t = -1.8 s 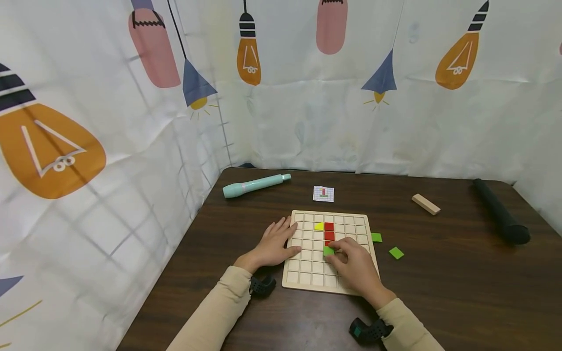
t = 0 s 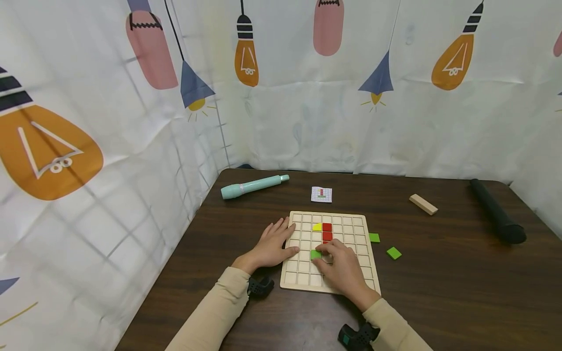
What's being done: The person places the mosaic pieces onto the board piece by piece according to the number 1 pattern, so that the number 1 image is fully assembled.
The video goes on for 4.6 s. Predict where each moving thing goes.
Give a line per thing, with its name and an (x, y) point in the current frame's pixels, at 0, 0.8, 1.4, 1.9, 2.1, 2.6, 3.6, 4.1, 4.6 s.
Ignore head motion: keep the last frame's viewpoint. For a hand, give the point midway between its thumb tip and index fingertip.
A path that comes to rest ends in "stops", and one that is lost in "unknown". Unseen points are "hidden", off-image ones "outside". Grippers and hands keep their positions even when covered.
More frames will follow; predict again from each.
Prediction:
green square mosaic tile: (374, 238) (374, 238) (374, 238) (374, 238) (374, 238) (374, 237) (375, 238) (376, 235) (363, 237)
right hand: (306, 259) (309, 257) (341, 238) (364, 231) (371, 230) (372, 234) (369, 240) (369, 236) (355, 240)

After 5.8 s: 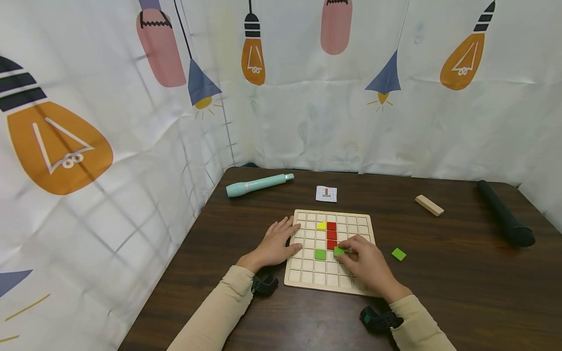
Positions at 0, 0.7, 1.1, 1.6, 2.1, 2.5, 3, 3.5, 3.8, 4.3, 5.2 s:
green square mosaic tile: (399, 254) (399, 254) (399, 254) (399, 254) (399, 254) (399, 254) (399, 254) (399, 254) (398, 254) (397, 251) (376, 243)
right hand: (330, 257) (324, 259) (323, 258) (325, 257) (343, 247) (368, 240) (388, 240) (396, 248) (394, 254) (391, 255) (370, 248)

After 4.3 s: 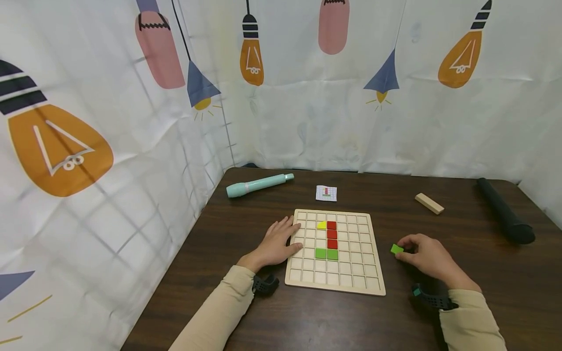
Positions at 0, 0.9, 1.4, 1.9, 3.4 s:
green square mosaic tile: (397, 250) (375, 241) (351, 250) (347, 253) hidden
right hand: (391, 254) (370, 246) (344, 255) (339, 257) unknown

